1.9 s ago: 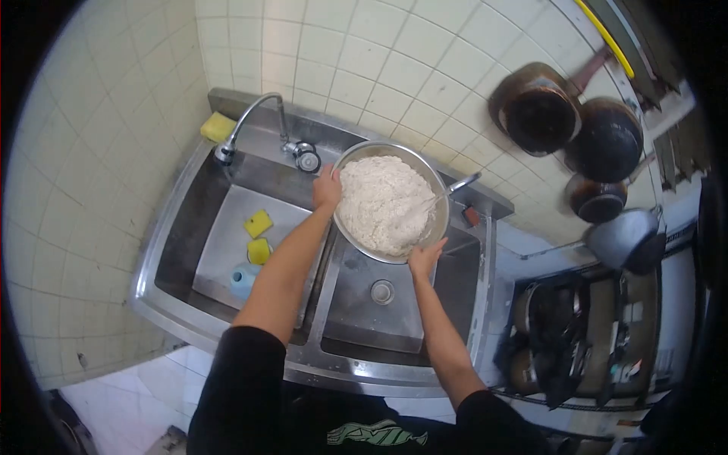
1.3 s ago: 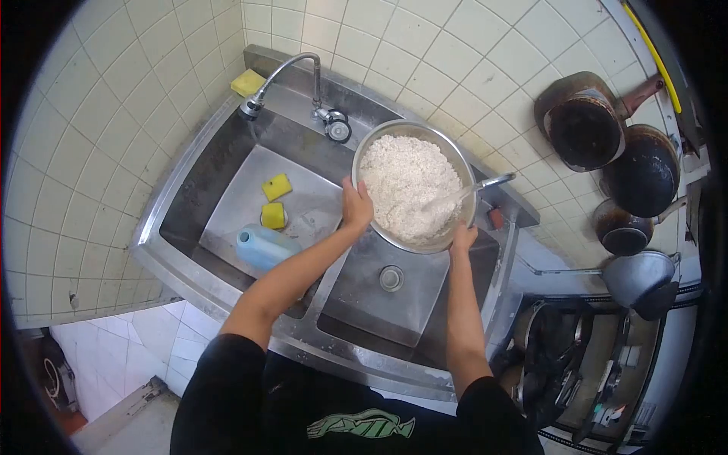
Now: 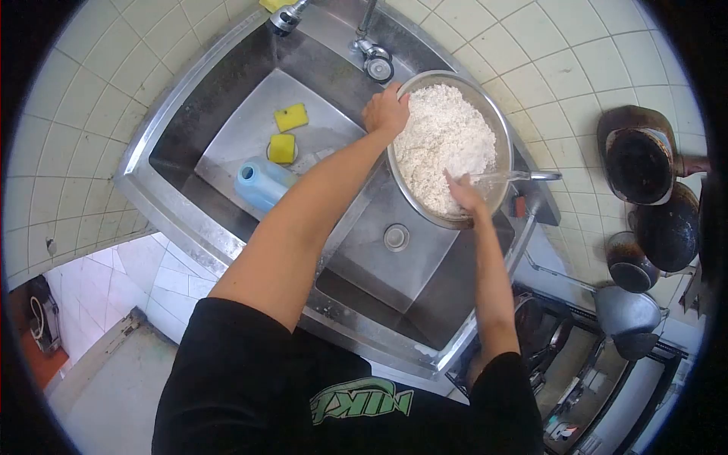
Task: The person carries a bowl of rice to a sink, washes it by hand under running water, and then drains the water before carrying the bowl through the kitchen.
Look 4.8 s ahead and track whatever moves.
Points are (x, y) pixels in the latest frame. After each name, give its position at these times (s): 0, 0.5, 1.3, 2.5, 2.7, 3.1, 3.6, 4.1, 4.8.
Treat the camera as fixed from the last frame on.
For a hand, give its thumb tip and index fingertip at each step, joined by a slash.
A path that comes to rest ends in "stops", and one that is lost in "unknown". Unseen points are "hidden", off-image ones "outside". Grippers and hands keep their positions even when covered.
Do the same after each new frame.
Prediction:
left hand: (407, 96)/(400, 89) (408, 97)/(401, 86) (408, 96)/(401, 86) (427, 82)/(421, 71) (428, 84)/(419, 73) (398, 133)/(387, 136) (400, 118)/(389, 123) (413, 96)/(398, 95) (419, 94)/(404, 98)
right hand: (450, 168)/(455, 174) (460, 171)/(480, 149) (476, 177)/(476, 166) (467, 160)/(481, 138) (464, 165)/(476, 152) (461, 163)/(464, 162) (466, 157)/(473, 150) (466, 157)/(476, 138) (480, 147)/(474, 149)

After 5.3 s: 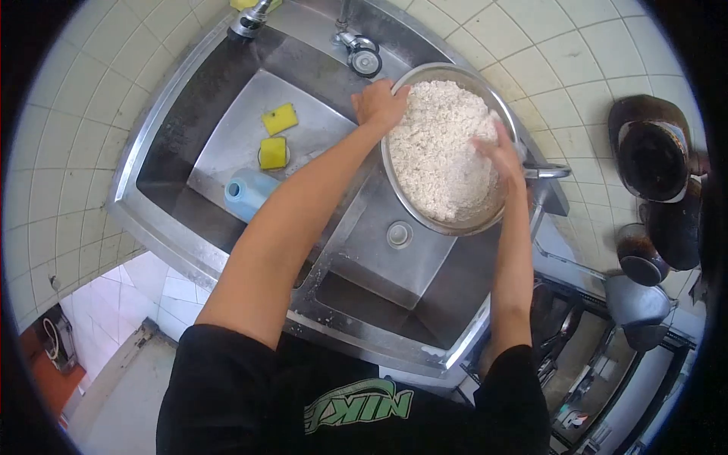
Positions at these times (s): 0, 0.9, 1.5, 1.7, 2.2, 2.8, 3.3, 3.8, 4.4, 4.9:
left hand: (408, 89)/(392, 93) (393, 148)/(380, 144) (398, 113)/(385, 114) (399, 108)/(386, 111) (401, 107)/(387, 110) (410, 92)/(395, 92) (417, 87)/(400, 87) (424, 88)/(405, 82) (399, 138)/(389, 143) (405, 101)/(390, 101)
right hand: (477, 137)/(481, 128) (466, 154)/(447, 159) (451, 168)/(455, 166) (487, 154)/(469, 155) (491, 144)/(475, 146) (486, 155)/(475, 154) (461, 163)/(461, 162) (462, 168)/(458, 169) (459, 166)/(466, 163) (476, 164)/(487, 142)

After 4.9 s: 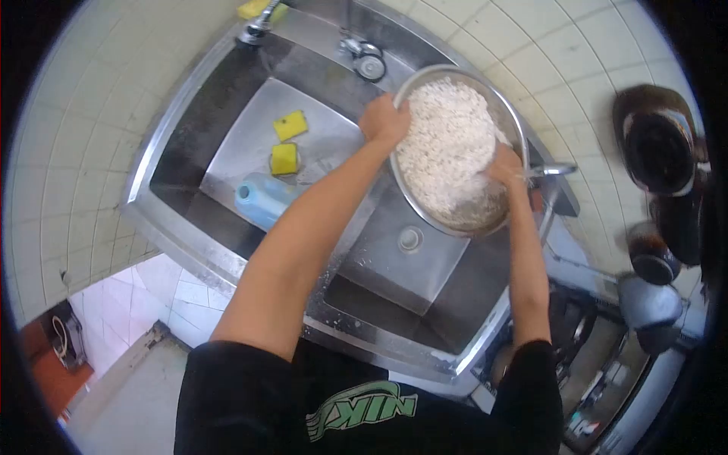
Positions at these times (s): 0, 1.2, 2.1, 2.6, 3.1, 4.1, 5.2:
left hand: (408, 103)/(394, 104) (417, 97)/(403, 97) (405, 151)/(385, 140) (404, 108)/(389, 105) (408, 106)/(392, 105) (426, 83)/(409, 78) (405, 100)/(394, 112)
right hand: (483, 165)/(493, 142) (471, 165)/(484, 152) (478, 160)/(465, 156) (461, 170)/(465, 161) (480, 165)/(480, 166) (470, 146)/(476, 140) (472, 166)/(489, 149)

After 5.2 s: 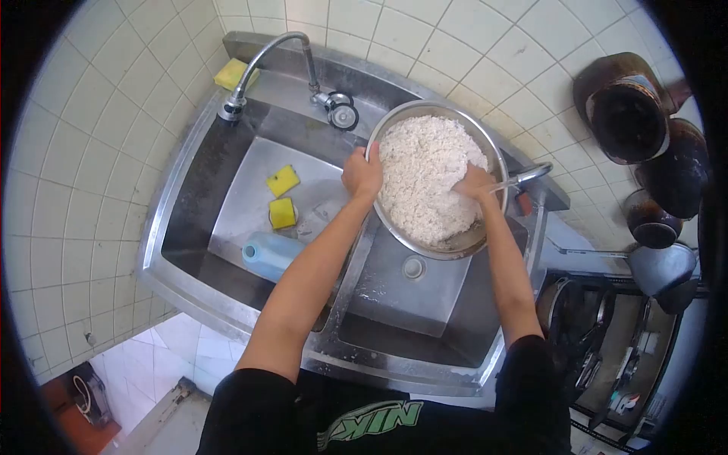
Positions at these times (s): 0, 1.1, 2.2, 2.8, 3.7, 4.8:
left hand: (376, 145)/(369, 157) (388, 126)/(372, 136) (376, 162)/(375, 176) (379, 153)/(376, 170) (398, 131)/(387, 142) (382, 171)/(375, 174)
right hand: (452, 190)/(466, 169) (461, 178)/(464, 158) (471, 161)/(462, 161) (461, 175)/(447, 176) (460, 191)/(468, 164) (455, 183)/(449, 185)

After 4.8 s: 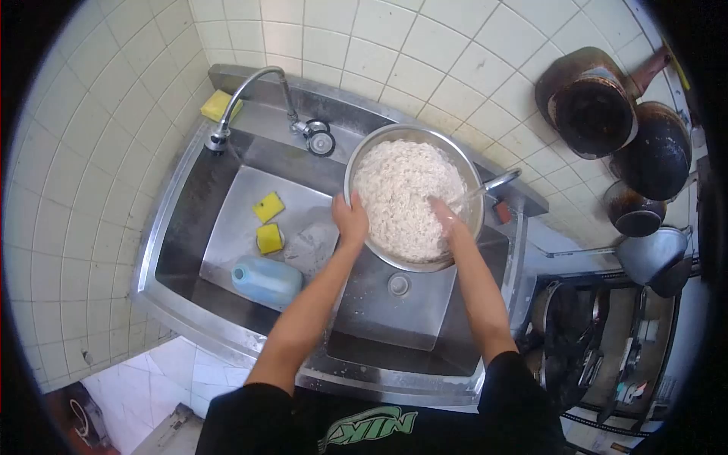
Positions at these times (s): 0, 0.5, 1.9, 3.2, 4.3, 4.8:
left hand: (356, 191)/(351, 195) (361, 167)/(351, 168) (372, 221)/(357, 219) (361, 163)/(350, 170) (359, 207)/(356, 211) (365, 183)/(356, 188)
right hand: (428, 198)/(424, 200) (428, 210)/(442, 187) (433, 199)/(436, 191) (450, 178)/(445, 175) (431, 199)/(428, 204) (454, 177)/(440, 179)

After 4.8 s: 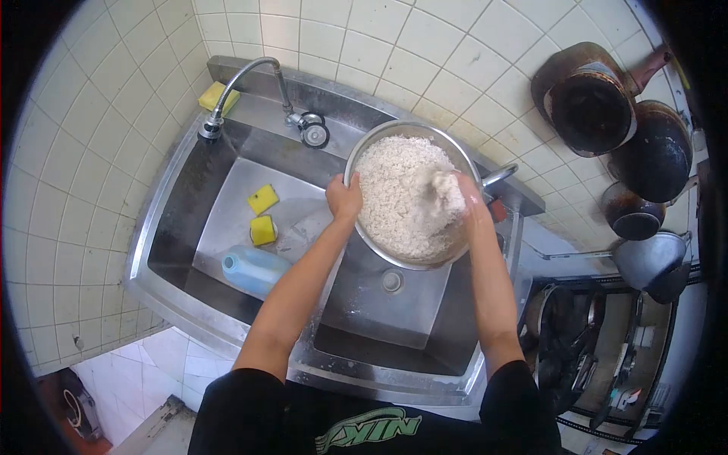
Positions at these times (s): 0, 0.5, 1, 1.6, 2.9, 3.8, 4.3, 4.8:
left hand: (356, 175)/(348, 179) (355, 169)/(348, 174) (361, 152)/(351, 154) (350, 206)/(353, 209) (352, 177)/(348, 188) (356, 146)/(348, 153) (357, 214)/(352, 217) (345, 175)/(339, 185)
right hand: (447, 171)/(433, 173) (445, 182)/(441, 170) (428, 202)/(439, 170) (431, 192)/(441, 188) (429, 185)/(433, 158) (448, 181)/(431, 177) (443, 177)/(433, 178) (433, 203)/(442, 165)

